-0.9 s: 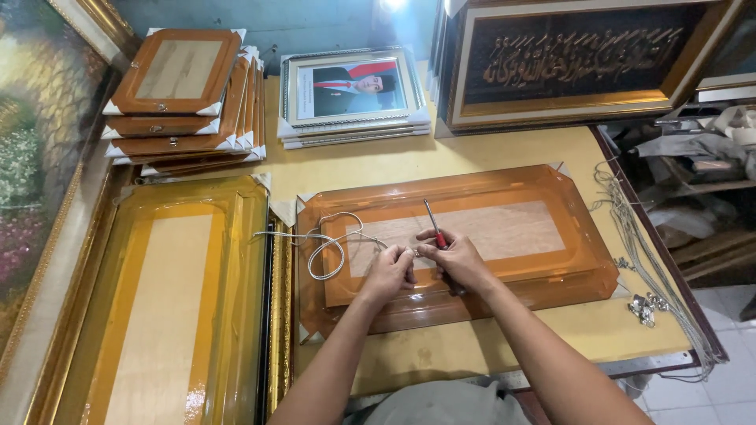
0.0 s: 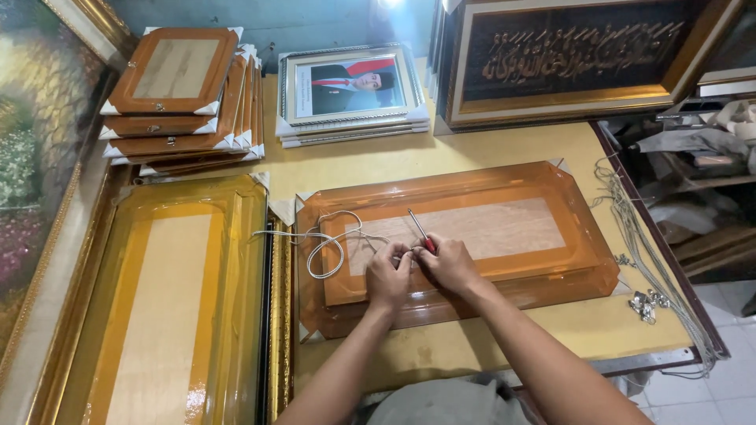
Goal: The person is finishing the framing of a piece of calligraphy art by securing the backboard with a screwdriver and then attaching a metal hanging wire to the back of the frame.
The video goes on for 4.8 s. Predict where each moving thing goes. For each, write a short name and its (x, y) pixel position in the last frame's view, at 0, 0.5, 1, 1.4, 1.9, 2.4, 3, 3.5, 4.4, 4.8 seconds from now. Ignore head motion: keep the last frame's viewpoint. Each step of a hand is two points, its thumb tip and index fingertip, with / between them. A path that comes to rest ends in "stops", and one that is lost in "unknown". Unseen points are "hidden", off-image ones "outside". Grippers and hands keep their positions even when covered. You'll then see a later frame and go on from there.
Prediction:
red-handled screwdriver: (426, 241) (438, 236) (638, 282) (705, 309) (712, 296) (507, 246) (328, 262) (321, 272) (743, 323) outside
gray hanging cord: (328, 242) (328, 242) (328, 242) (328, 242) (328, 242) (328, 242) (322, 236) (314, 270) (546, 223) (661, 229)
left hand: (408, 254)/(409, 254) (412, 256)/(405, 242) (409, 256)/(405, 248) (400, 261)/(401, 250) (397, 263)/(395, 247) (379, 283)/(386, 291) (300, 290)/(305, 290) (275, 267)/(307, 283) (440, 156)/(445, 153) (617, 123)/(600, 109)
right hand: (416, 250)/(416, 248) (417, 246)/(418, 248) (614, 281)/(612, 292) (695, 307)/(684, 320) (701, 291)/(682, 291) (497, 254)/(491, 256) (317, 277)/(327, 271) (301, 291)/(309, 296) (711, 305)/(699, 307) outside/(741, 344)

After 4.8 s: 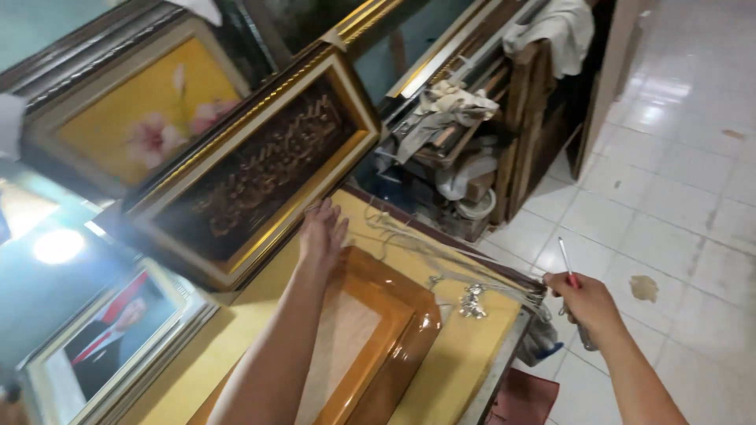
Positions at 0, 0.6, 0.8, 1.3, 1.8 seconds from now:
red-handled screwdriver: (572, 279) (585, 293) (573, 277) (399, 281) (405, 266)
long frame with brown-taped backboard: (337, 354) (337, 354) (337, 354) (318, 380) (325, 371)
left hand: (331, 212)/(320, 202) (352, 187)/(351, 201) (346, 203)/(344, 208) outside outside
right hand: (548, 277)/(547, 289) (570, 295)/(572, 307) (552, 278)/(553, 284) (391, 291)/(405, 290) (396, 277)/(412, 277)

